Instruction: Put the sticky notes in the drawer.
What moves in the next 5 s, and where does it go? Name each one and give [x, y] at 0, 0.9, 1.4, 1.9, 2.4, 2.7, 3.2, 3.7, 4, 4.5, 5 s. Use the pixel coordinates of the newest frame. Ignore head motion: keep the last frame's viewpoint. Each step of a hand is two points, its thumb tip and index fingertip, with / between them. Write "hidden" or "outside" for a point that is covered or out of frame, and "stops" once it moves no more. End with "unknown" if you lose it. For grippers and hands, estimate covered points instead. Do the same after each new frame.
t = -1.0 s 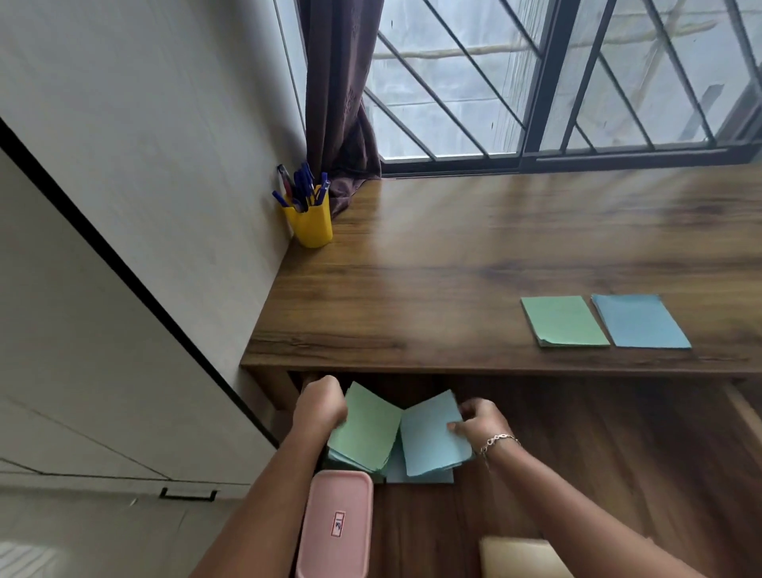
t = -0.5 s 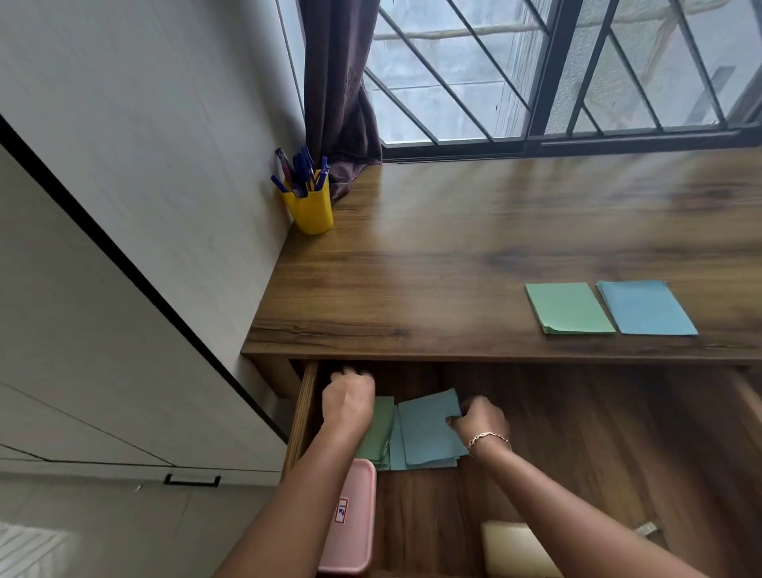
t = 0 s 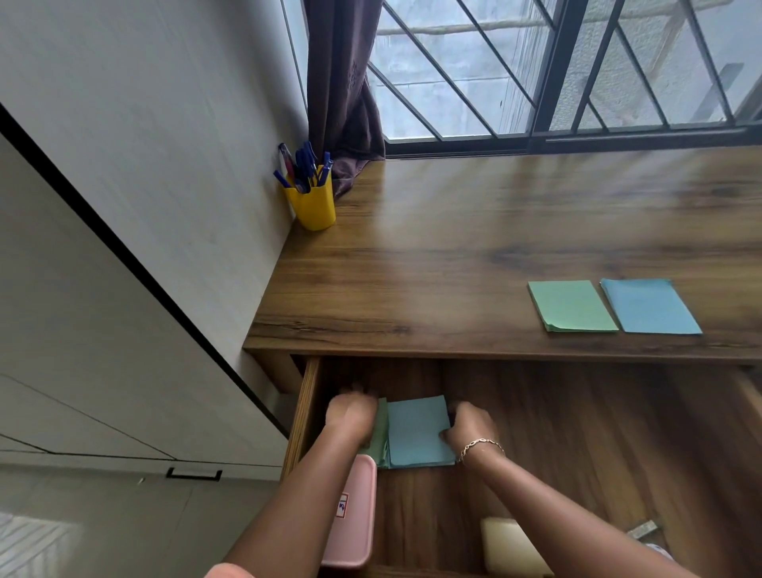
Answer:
green sticky note pad: [375, 433] [351, 422] [351, 422] [351, 422] [351, 422] [351, 422] [351, 422] hidden hidden hidden hidden
green sticky note pad: [571, 306] [571, 306] [573, 306] [576, 308] [571, 308] [546, 318] [387, 407] [365, 421] [379, 430] [378, 433] [360, 424]
blue sticky note pad: [650, 306] [650, 306] [640, 306] [640, 304] [647, 300] [610, 302] [469, 387] [444, 425] [427, 428] [421, 433] [447, 453]
left hand: [357, 424]/[366, 396] [483, 336]/[454, 309] [548, 298]/[521, 295] [538, 302]/[514, 296] [533, 303]/[521, 296] [502, 318]/[513, 309] [350, 403]/[361, 395] [328, 401]/[327, 394] [343, 399]/[342, 376] [368, 413]/[366, 384] [455, 452]/[436, 416]
right hand: [449, 428]/[448, 410] [520, 369]/[521, 324] [640, 304]/[661, 282] [627, 315]/[677, 297] [677, 301]/[662, 287] [626, 305]/[611, 289] [487, 381]/[480, 372] [463, 418]/[465, 406] [449, 422]/[453, 410] [445, 416]/[456, 402] [493, 450]/[491, 416]

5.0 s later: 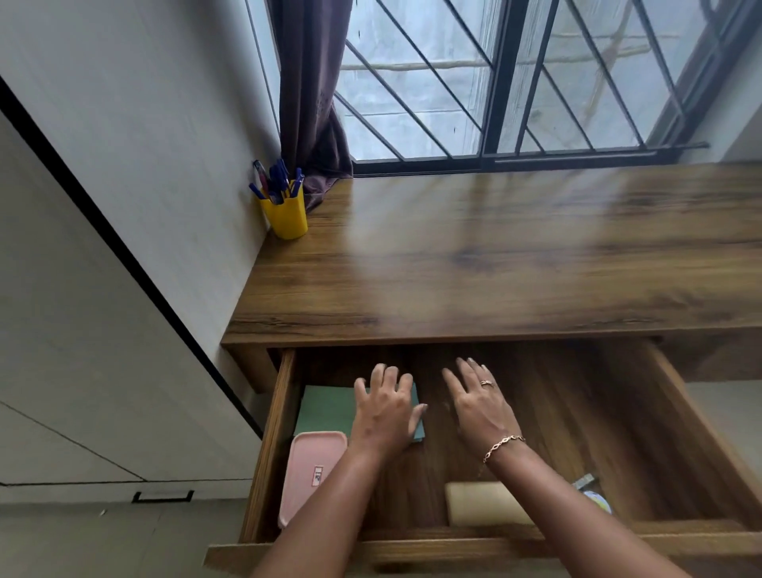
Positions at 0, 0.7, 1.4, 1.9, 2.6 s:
wooden desk drawer: [488, 447] [488, 447] [480, 427] [471, 395] [458, 378]
left hand: [421, 427]/[403, 396] [503, 462]/[470, 459] [487, 431]/[470, 406] [470, 373]/[462, 343] [474, 360]/[463, 321]
right hand: [454, 423]/[452, 394] [508, 460]/[502, 441] [503, 440]/[487, 412] [470, 409]/[472, 349] [458, 356]/[470, 315]

